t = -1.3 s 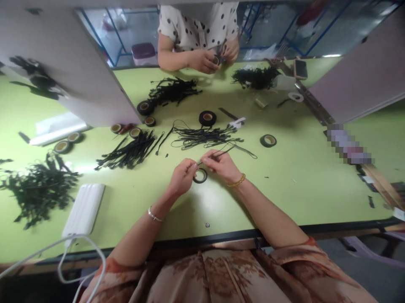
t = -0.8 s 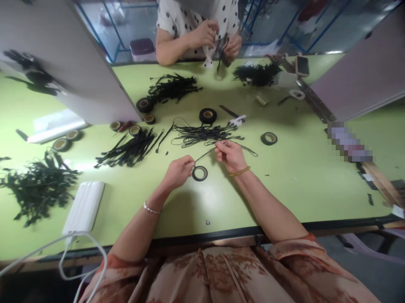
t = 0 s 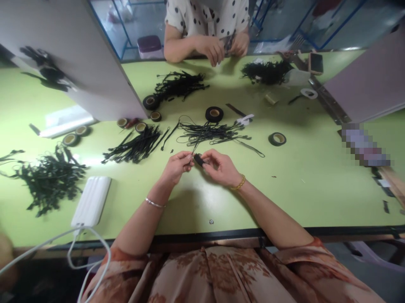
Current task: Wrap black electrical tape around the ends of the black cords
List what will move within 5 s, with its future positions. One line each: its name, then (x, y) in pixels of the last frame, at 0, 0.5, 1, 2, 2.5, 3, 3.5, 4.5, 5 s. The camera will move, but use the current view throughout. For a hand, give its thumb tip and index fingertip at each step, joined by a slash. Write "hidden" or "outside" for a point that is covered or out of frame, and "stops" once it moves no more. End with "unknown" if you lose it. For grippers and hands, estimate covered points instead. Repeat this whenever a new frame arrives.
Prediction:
black electrical tape roll: (199, 160) (199, 158) (199, 159) (200, 157) (202, 155) (205, 154) (208, 156) (204, 165) (201, 166)
thin black looped cord: (196, 149) (200, 149) (202, 150) (207, 149) (210, 153) (213, 155) (203, 163) (207, 154) (207, 154)
left hand: (195, 157)/(193, 156) (195, 155)/(193, 159) (198, 159)/(194, 158) (199, 160)/(194, 155) (202, 164)/(201, 164) (198, 163)/(199, 164) (203, 167)/(201, 163) (196, 161)/(195, 161) (196, 160)/(196, 166)
right hand: (203, 166)/(201, 162) (204, 165)/(202, 160) (203, 166)/(201, 161) (199, 164)/(206, 158) (209, 154)/(210, 147) (235, 133)/(218, 145) (207, 157)/(209, 152) (207, 171)/(211, 169) (201, 173)/(205, 168)

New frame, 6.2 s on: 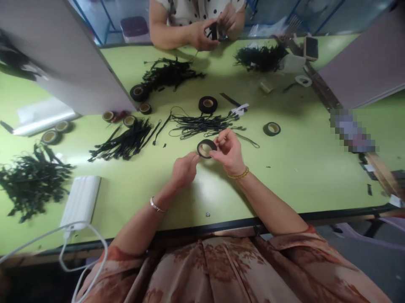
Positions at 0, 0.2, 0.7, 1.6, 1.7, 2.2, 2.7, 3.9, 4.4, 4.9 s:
black electrical tape roll: (206, 149) (205, 150) (201, 158) (205, 151) (208, 149) (207, 158) (206, 166) (202, 161) (206, 161) (207, 153)
thin black looped cord: (199, 156) (196, 153) (202, 149) (206, 161) (205, 160) (202, 153) (203, 154) (199, 153) stops
left hand: (198, 157)/(198, 163) (195, 150)/(193, 160) (192, 154)/(193, 158) (204, 164)/(198, 167) (203, 164)/(198, 168) (198, 152)/(193, 161) (203, 162)/(201, 167) (197, 153)/(191, 159) (205, 165)/(198, 171) (197, 155)/(192, 164)
right hand: (208, 152)/(221, 142) (206, 158)/(216, 146) (209, 146)/(212, 147) (206, 149)/(215, 142) (208, 147)/(219, 140) (207, 161)/(216, 160) (203, 154)/(205, 159) (204, 161)/(209, 159) (199, 159)/(202, 158) (208, 154)/(216, 148)

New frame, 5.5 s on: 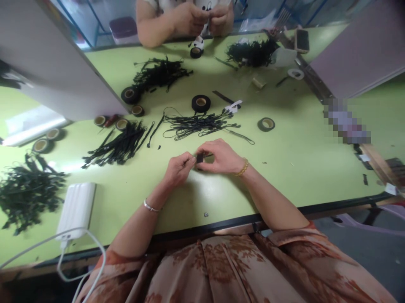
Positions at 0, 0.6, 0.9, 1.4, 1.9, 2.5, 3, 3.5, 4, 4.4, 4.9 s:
black electrical tape roll: (200, 158) (199, 156) (196, 154) (200, 150) (200, 158) (200, 157) (202, 150) (198, 162) (201, 166) (201, 157) (202, 151)
left hand: (194, 160)/(190, 167) (192, 161)/(195, 161) (192, 161)/(193, 162) (197, 163)/(195, 169) (192, 152)/(186, 161) (198, 166)/(195, 171) (196, 158)/(194, 167) (192, 155)/(188, 161) (196, 164)/(193, 170) (202, 168)/(197, 172) (195, 161)/(193, 169)
right hand: (197, 165)/(197, 158) (195, 163)/(193, 148) (199, 157)/(198, 145) (199, 147)/(210, 141) (202, 158)/(208, 152) (195, 158)/(199, 154) (202, 150)/(217, 144) (207, 149)/(210, 147) (195, 156)/(200, 162) (196, 158)/(203, 149) (201, 149)/(215, 143)

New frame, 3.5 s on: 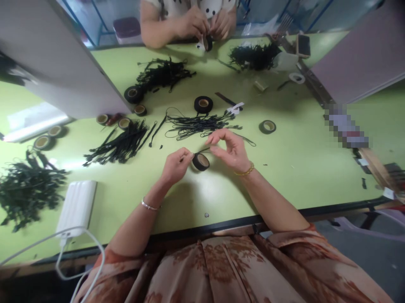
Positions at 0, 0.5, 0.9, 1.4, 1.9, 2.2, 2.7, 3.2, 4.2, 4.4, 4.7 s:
black electrical tape roll: (201, 162) (203, 167) (203, 157) (205, 151) (198, 154) (199, 155) (200, 153) (205, 152) (199, 147) (201, 150) (202, 151)
thin black looped cord: (196, 152) (194, 162) (196, 161) (198, 160) (191, 150) (194, 157) (200, 164) (197, 157) (191, 160) (197, 161) (197, 160)
left hand: (194, 155)/(190, 161) (198, 164)/(195, 170) (203, 168)/(198, 172) (197, 161)/(195, 169) (189, 150)/(184, 159) (193, 156)/(193, 162) (201, 165)/(196, 167) (195, 160)/(193, 169) (196, 159)/(196, 159) (198, 162)/(198, 164) (197, 161)/(196, 163)
right hand: (210, 149)/(213, 148) (197, 156)/(202, 162) (198, 158)/(205, 150) (204, 149)/(217, 143) (200, 159)/(207, 156) (207, 135)/(205, 144) (198, 153)/(208, 143) (207, 153)/(217, 146) (199, 151)/(204, 142) (199, 148)/(208, 141) (202, 149)/(214, 142)

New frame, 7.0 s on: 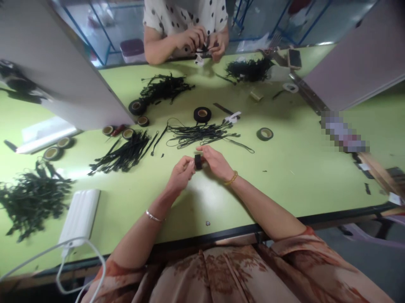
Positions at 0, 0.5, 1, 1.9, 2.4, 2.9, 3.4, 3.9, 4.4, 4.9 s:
thin black looped cord: (190, 166) (196, 171) (192, 165) (195, 169) (196, 173) (190, 169) (189, 171) (189, 163) (196, 173) (198, 171)
left hand: (195, 161)/(192, 166) (200, 172)/(198, 174) (192, 165)/(192, 172) (200, 170)/(203, 171) (201, 171)/(198, 173) (194, 167)/(190, 176) (190, 161)/(184, 171) (194, 161)/(193, 168) (202, 173)/(200, 173) (201, 172)/(198, 177)
right hand: (202, 148)/(197, 153) (198, 156)/(204, 149) (202, 156)/(212, 149) (200, 156)/(195, 149) (198, 159)/(204, 148) (204, 156)/(213, 149) (201, 161)/(208, 157) (202, 153)/(198, 156) (196, 161)/(201, 154) (202, 156)/(214, 150)

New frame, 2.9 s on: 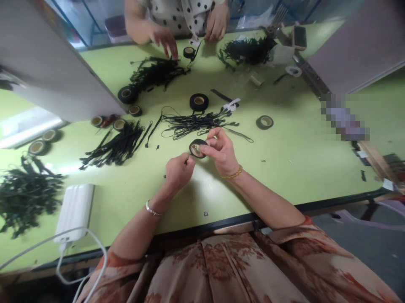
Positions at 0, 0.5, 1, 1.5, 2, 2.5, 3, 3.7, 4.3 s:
black electrical tape roll: (199, 149) (195, 153) (197, 152) (198, 155) (199, 151) (195, 155) (197, 156) (195, 159) (194, 158)
left hand: (190, 159)/(186, 168) (186, 152)/(180, 163) (190, 153)/(189, 159) (199, 164)/(197, 165) (197, 164)/(195, 168) (184, 154)/(184, 156) (190, 158)/(190, 161) (187, 156)/(186, 163) (189, 153)/(185, 161)
right hand: (200, 147)/(210, 139) (197, 152)/(205, 148) (198, 144)/(195, 147) (192, 152)/(197, 144) (198, 147)/(211, 140) (193, 148)/(198, 151) (193, 158)/(196, 159) (188, 162)/(193, 161) (189, 158)/(195, 163)

